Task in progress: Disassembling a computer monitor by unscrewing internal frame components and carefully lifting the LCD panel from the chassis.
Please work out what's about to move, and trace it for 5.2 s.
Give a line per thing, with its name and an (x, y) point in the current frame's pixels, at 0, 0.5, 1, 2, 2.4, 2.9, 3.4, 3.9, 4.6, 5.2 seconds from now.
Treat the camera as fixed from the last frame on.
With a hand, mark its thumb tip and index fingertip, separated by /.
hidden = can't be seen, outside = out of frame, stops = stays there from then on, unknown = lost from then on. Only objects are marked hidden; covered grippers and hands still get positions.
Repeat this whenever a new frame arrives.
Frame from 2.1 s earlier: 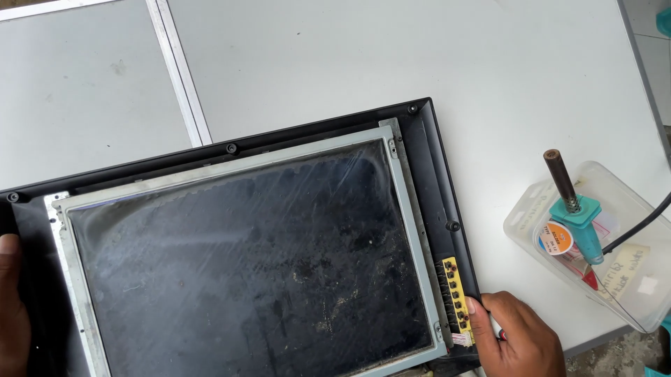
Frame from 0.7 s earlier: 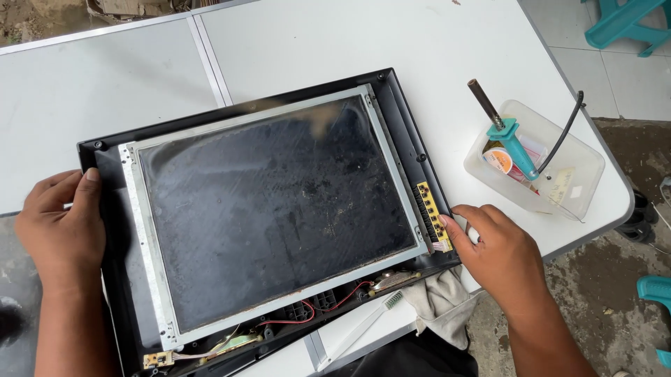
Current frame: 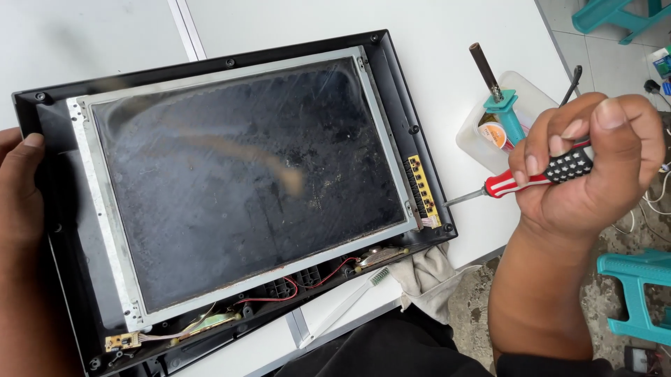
black monitor frame with LCD panel: (247, 186) (247, 186) (250, 191) (258, 181) (259, 181) (264, 169) (261, 169) (260, 172) (258, 176) (257, 177)
stars-and-stripes screwdriver: (529, 178) (519, 186) (471, 198) (453, 206) (453, 204) (456, 208) (464, 207) (559, 148) (495, 131) (491, 137)
left hand: (32, 138)/(38, 135) (32, 133)/(37, 164) (36, 137)/(30, 158) (40, 138)/(47, 137) (41, 139)/(45, 137) (42, 136)/(49, 133) (44, 135)/(51, 138) (44, 135)/(43, 130) (44, 138)/(53, 135) (43, 138)/(45, 133)
right hand: (607, 108)/(575, 140) (605, 133)/(575, 159) (451, 195)/(434, 184) (441, 202)/(419, 167) (443, 203)/(417, 159) (443, 205)/(423, 171) (453, 208)/(435, 167) (622, 121)/(615, 118) (517, 89)/(545, 89) (512, 94)/(540, 100)

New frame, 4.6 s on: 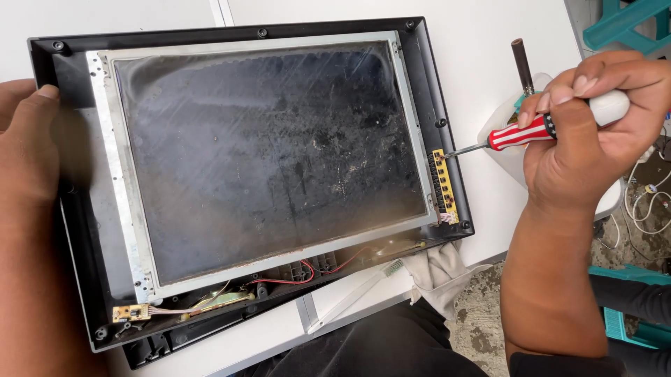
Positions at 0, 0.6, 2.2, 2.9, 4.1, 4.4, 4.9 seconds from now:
black monitor frame with LCD panel: (268, 157) (268, 158) hidden (254, 164) (258, 162) stops
stars-and-stripes screwdriver: (533, 130) (529, 135) (513, 127) (500, 129) (511, 146) (509, 136) (503, 144)
right hand: (562, 88)/(595, 90) (558, 93)/(588, 102) (542, 84)/(581, 76) (561, 126)/(532, 128) (508, 156)/(504, 127) (510, 124)/(526, 102) (505, 150)/(501, 107)

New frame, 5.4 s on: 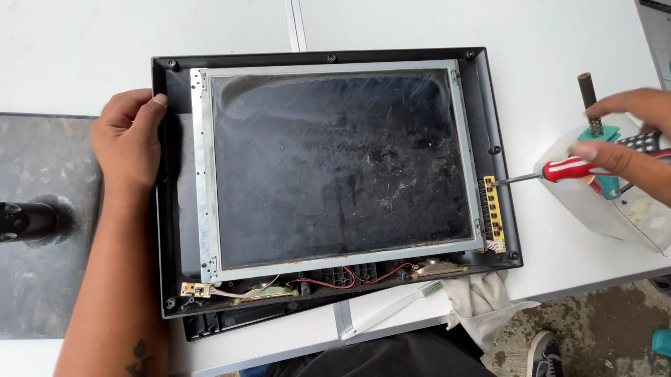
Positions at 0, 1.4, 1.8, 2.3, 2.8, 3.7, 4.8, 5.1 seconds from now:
black monitor frame with LCD panel: (338, 168) (317, 156) (331, 155) (333, 155) (342, 149) (323, 153) (346, 167) (346, 167)
stars-and-stripes screwdriver: (575, 167) (561, 166) (559, 162) (566, 165) (573, 150) (577, 158) (616, 166) (616, 165)
left hand: (156, 102)/(161, 103) (158, 82)/(157, 97) (156, 83)/(160, 105) (159, 84)/(162, 102) (160, 82)/(166, 100) (168, 79)/(148, 72) (297, 111)/(261, 61) (461, 253)/(489, 190)
right hand: (571, 150)/(582, 128) (565, 169)/(581, 144) (550, 156)/(576, 131) (587, 141)/(582, 132) (588, 104)/(600, 118) (592, 151)/(633, 107) (650, 148)/outside (636, 160)/(661, 127)

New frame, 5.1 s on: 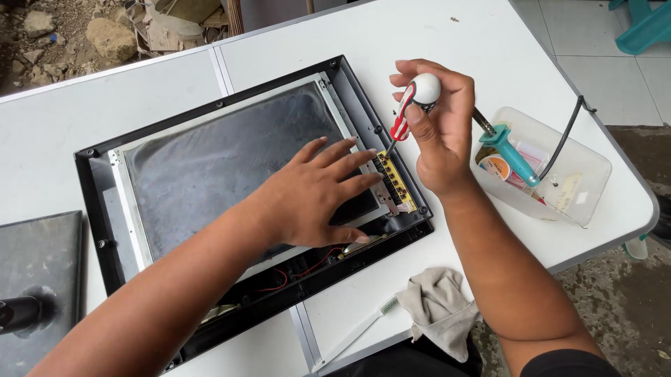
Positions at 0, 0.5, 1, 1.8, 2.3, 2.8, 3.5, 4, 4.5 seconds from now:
black monitor frame with LCD panel: (250, 188) (250, 188) (241, 180) (236, 187) stops
stars-and-stripes screwdriver: (406, 117) (409, 116) (412, 110) (401, 117) (404, 130) (380, 120) (386, 138) (395, 139) (373, 125)
left hand: (360, 230)/(371, 170) (375, 232)/(388, 184) (376, 216)/(382, 167) (359, 234)/(370, 192) (377, 185)/(373, 154) (387, 150)/(379, 134) (400, 159)/(381, 152) (410, 160)/(391, 142) (400, 158)/(378, 139)
right hand: (411, 109)/(422, 80) (417, 112)/(422, 76) (425, 102)/(430, 70) (403, 103)/(438, 56) (415, 114)/(425, 82) (370, 133)/(410, 75) (380, 139)/(386, 100) (384, 131)/(402, 87) (380, 122)/(407, 62)

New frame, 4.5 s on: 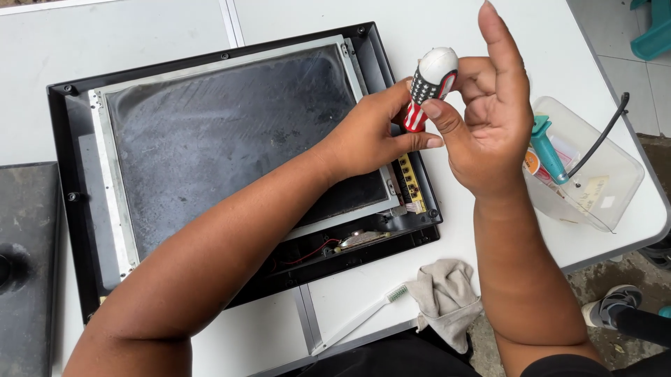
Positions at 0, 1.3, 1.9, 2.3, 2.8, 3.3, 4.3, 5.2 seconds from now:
stars-and-stripes screwdriver: (421, 103) (434, 98) (438, 99) (443, 113) (446, 110) (438, 108) (434, 112) (440, 100)
left hand: (437, 143)/(414, 119) (434, 136)/(425, 126) (425, 136)/(429, 114) (438, 152)/(422, 127) (437, 148)/(426, 134) (429, 144)/(426, 123) (430, 145)/(412, 142) (428, 135)/(434, 121)
right hand: (431, 99)/(476, 31) (444, 89)/(489, 44) (441, 88)/(546, 8) (452, 95)/(522, 24) (447, 98)/(542, 13) (452, 97)/(507, 21) (471, 98)/(480, 38) (453, 99)/(509, 26)

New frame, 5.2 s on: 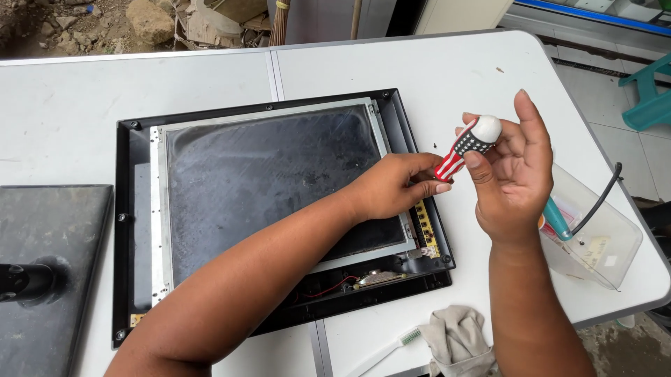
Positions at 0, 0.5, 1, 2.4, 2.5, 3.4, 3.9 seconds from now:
left hand: (443, 185)/(448, 173) (443, 187)/(450, 179) (449, 187)/(451, 176) (463, 196)/(444, 171) (459, 189)/(454, 171) (452, 190)/(449, 185) (453, 183)/(463, 163)
right hand: (468, 157)/(516, 104) (483, 151)/(524, 94) (477, 158)/(537, 92) (474, 154)/(499, 118) (478, 151)/(512, 109) (471, 161)/(490, 126) (516, 139)/(531, 103)

